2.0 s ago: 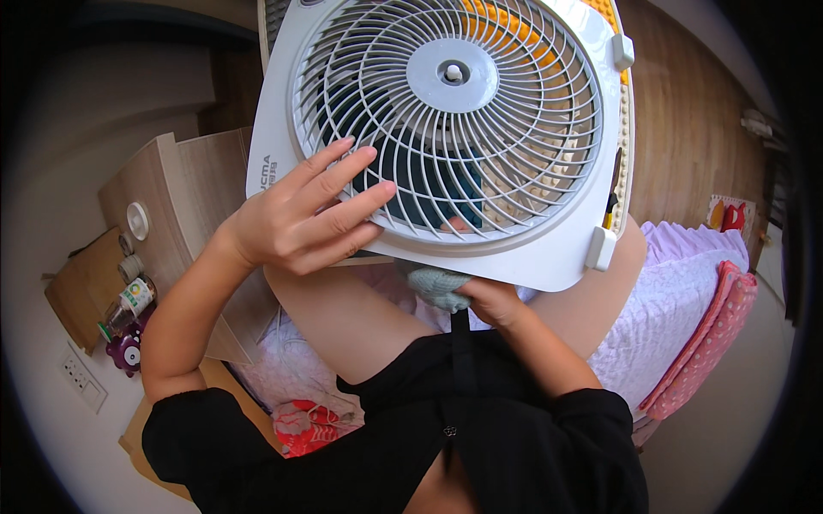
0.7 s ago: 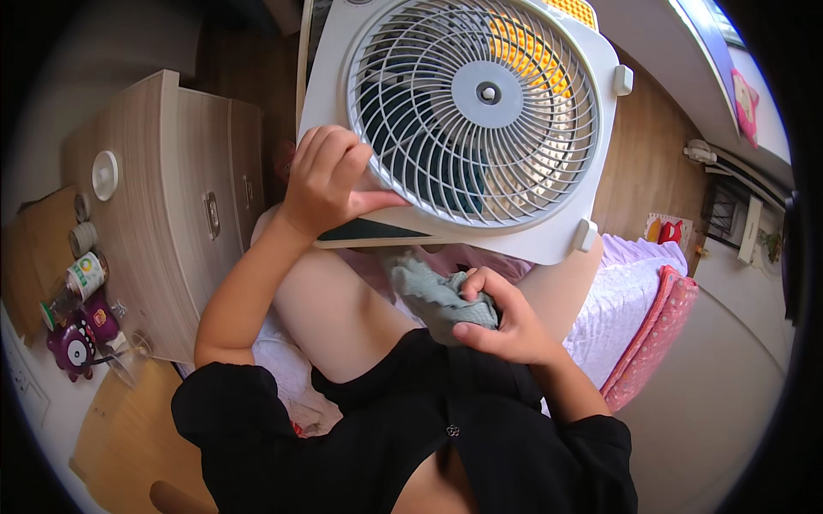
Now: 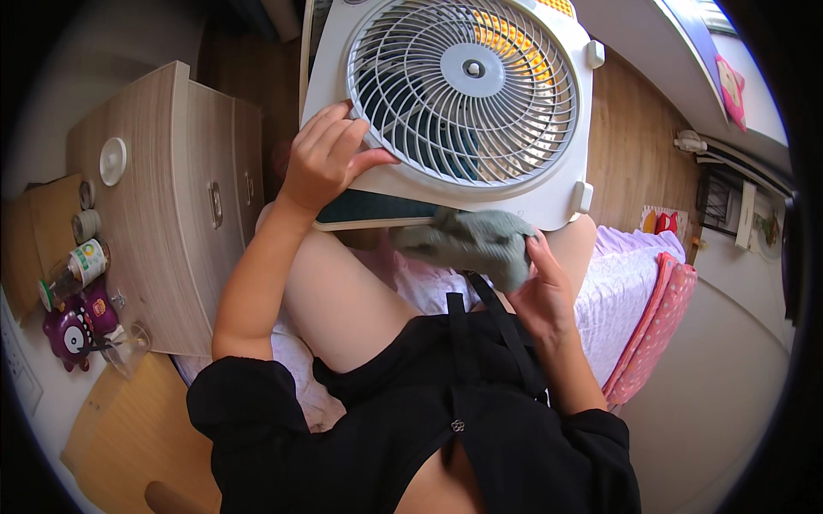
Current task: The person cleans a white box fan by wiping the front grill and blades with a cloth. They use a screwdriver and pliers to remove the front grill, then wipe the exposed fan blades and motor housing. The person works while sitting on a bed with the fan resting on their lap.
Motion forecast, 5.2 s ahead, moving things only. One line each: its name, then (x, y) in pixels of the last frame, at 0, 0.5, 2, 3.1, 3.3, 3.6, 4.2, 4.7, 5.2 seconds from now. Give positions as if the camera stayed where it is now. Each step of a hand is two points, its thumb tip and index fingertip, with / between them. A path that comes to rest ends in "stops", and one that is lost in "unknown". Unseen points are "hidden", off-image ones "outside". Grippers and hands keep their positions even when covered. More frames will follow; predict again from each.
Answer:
white box fan: (463, 82) (465, 81) (464, 92) (462, 84) (461, 87) (465, 94) (462, 102) (460, 100) (452, 113)
gray-green cloth: (476, 244) (375, 181) (469, 213) (475, 218) (476, 222) (464, 227) (486, 225) (474, 227) (469, 238)
left hand: (390, 156)/(363, 123) (391, 160)/(367, 126) (394, 176)/(378, 137) (400, 165)/(385, 131) (403, 165)/(386, 132) (405, 179)/(392, 149) (397, 188)/(387, 156) (376, 180)/(371, 162) (428, 227)/(441, 233)
right hand: (529, 239)/(517, 228) (392, 220)/(390, 175) (471, 242)/(469, 203) (508, 232)/(505, 187) (513, 230)/(511, 184) (446, 247)/(453, 203) (488, 250)/(485, 212) (478, 239)/(479, 215) (477, 247)/(476, 222)

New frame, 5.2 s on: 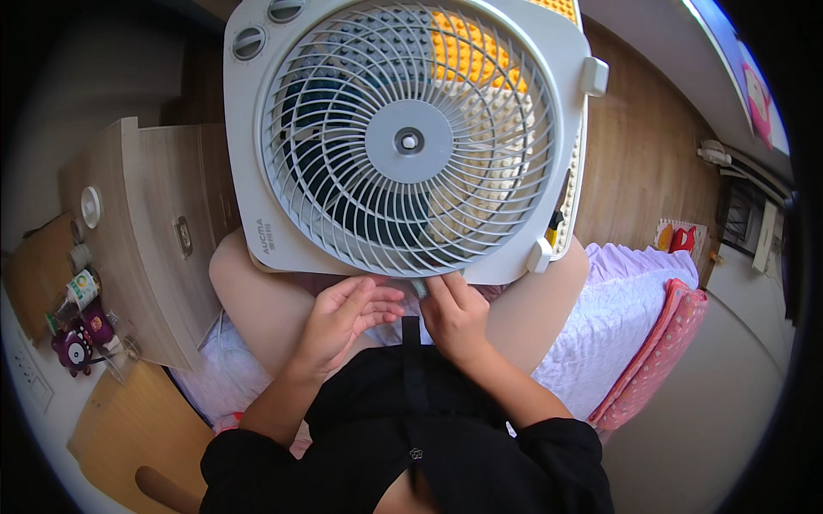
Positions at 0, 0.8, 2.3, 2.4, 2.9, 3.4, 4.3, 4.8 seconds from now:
white box fan: (406, 141) (412, 153) (400, 123) (408, 116) (277, 148) (427, 230) (391, 184) (335, 163)
gray-green cloth: (419, 285) (431, 305) (521, 293) (516, 297) (447, 305) (586, 395) (587, 300) (518, 298)
left hand: (366, 280)/(387, 280) (372, 280)/(392, 285) (295, 247)/(306, 201) (295, 241)/(297, 185) (214, 430)/(125, 325) (323, 417)/(225, 358) (408, 395)/(360, 327) (365, 371)/(340, 317)
right hand: (430, 294)/(426, 271) (438, 318)/(427, 300) (527, 253)/(525, 245) (527, 254)/(522, 249) (459, 283)/(450, 269) (641, 365)/(633, 363) (559, 353)/(564, 315) (452, 405)/(450, 374)

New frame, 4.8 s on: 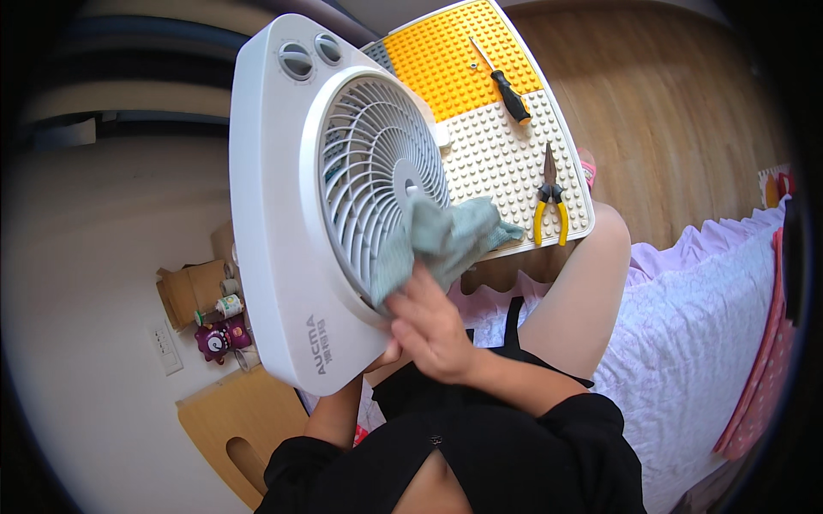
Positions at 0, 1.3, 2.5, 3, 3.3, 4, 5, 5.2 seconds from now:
white box fan: (350, 199) (336, 204) (337, 213) (333, 218) (325, 223) (327, 230) (359, 197) (359, 197)
gray-green cloth: (437, 242) (459, 236) (414, 219) (418, 199) (412, 197) (407, 168) (441, 169) (446, 204)
left hand: (396, 340)/(369, 290) (395, 333)/(366, 286) (345, 254)/(337, 237) (331, 277)/(329, 261) (326, 281)/(327, 266) (320, 279)/(325, 266) (219, 250)/(248, 183) (398, 215)/(428, 182)
right hand: (394, 324)/(382, 292) (414, 268)/(414, 230) (423, 235)/(404, 192) (378, 264)/(377, 238) (350, 251)/(340, 224) (361, 231)/(344, 203) (439, 199)/(420, 171) (456, 234)/(432, 205)

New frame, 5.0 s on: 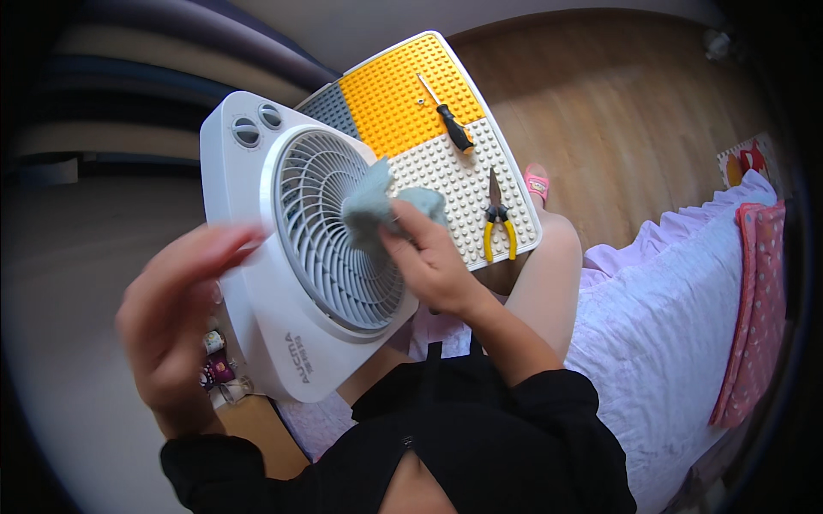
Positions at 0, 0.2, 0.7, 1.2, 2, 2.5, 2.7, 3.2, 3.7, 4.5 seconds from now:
white box fan: (315, 238) (315, 238) (315, 238) (315, 238) (315, 238) (315, 238) (315, 238) (315, 238) (302, 246) (286, 231)
gray-green cloth: (383, 208) (386, 239) (408, 251) (414, 247) (429, 259) (402, 286) (408, 282) (409, 270) (395, 275) (371, 267)
yellow-handled pliers: (496, 215) (496, 215) (495, 216) (510, 212) (482, 366) (466, 359) (447, 342) (427, 337) (427, 335) (414, 312)
left hand: (209, 291)/(229, 241) (348, 253)/(371, 222) (388, 248)/(367, 268) (383, 218)/(368, 238) (387, 240)/(364, 246) (363, 290)/(351, 281) (357, 298)/(346, 287) (335, 305)/(336, 268) (276, 297)/(269, 227) (255, 276)/(224, 226)
right hand: (383, 235)/(366, 212) (397, 263)/(375, 241) (480, 193)/(504, 182) (512, 250)/(509, 243) (532, 412)/(498, 406) (506, 411)/(492, 384) (488, 386)/(482, 367) (464, 369)/(468, 353) (464, 368)/(445, 336) (449, 347)/(442, 323)

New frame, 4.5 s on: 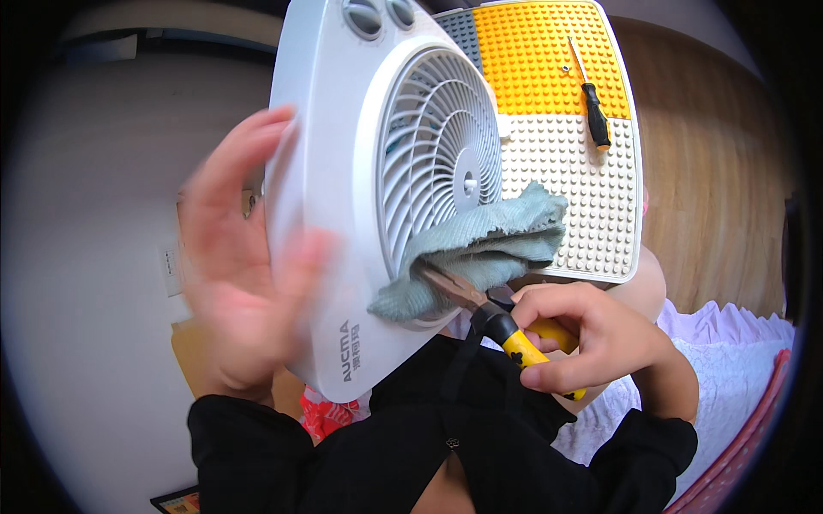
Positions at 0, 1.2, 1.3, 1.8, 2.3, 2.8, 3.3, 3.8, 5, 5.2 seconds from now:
white box fan: (399, 186) (391, 182) (391, 182) (395, 186) (405, 183) (409, 177) stops
gray-green cloth: (473, 248) (492, 251) (493, 251) (498, 250) (486, 256) (492, 253) (503, 250) (490, 240) (489, 236) (494, 246)
yellow-handled pliers: (499, 321) (486, 326) (487, 326) (499, 339) (492, 323) (485, 329) (511, 342) (509, 297) (500, 288) (504, 340)
left hand: (326, 236)/(297, 142) (291, 325)/(360, 201) (289, 324)/(359, 203) (274, 315)/(342, 200) (301, 331)/(354, 203) (297, 323)/(359, 197) (290, 314)/(357, 201) (309, 325)/(367, 203) (299, 323)/(362, 201) (295, 323)/(360, 199)
right hand: (521, 385)/(524, 349) (510, 363)/(515, 340) (511, 362)/(515, 340) (515, 382)/(516, 353) (507, 369)/(511, 351) (493, 370)/(507, 347) (516, 382)/(528, 356) (514, 327)/(529, 341) (509, 320)/(522, 330) (514, 383)/(533, 366)

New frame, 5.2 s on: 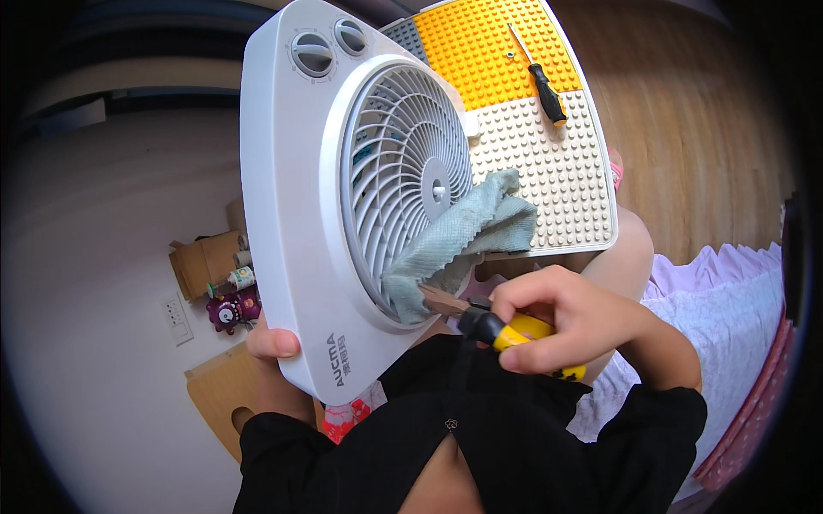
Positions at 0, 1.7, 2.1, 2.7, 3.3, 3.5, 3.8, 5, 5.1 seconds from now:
gray-green cloth: (457, 242) (461, 244) (457, 247) (470, 245) (464, 242) (442, 255) (442, 305) (472, 235) (473, 233)
yellow-handled pliers: (484, 325) (476, 318) (458, 337) (497, 335) (491, 360) (507, 366) (494, 387) (488, 291) (489, 282)
right hand: (501, 363)/(518, 344) (489, 338)/(497, 341) (465, 362)/(495, 354) (509, 369)/(517, 358) (497, 405)/(499, 385) (519, 428)/(520, 393) (515, 435)/(527, 402) (499, 301)/(518, 315) (498, 290)/(516, 307)

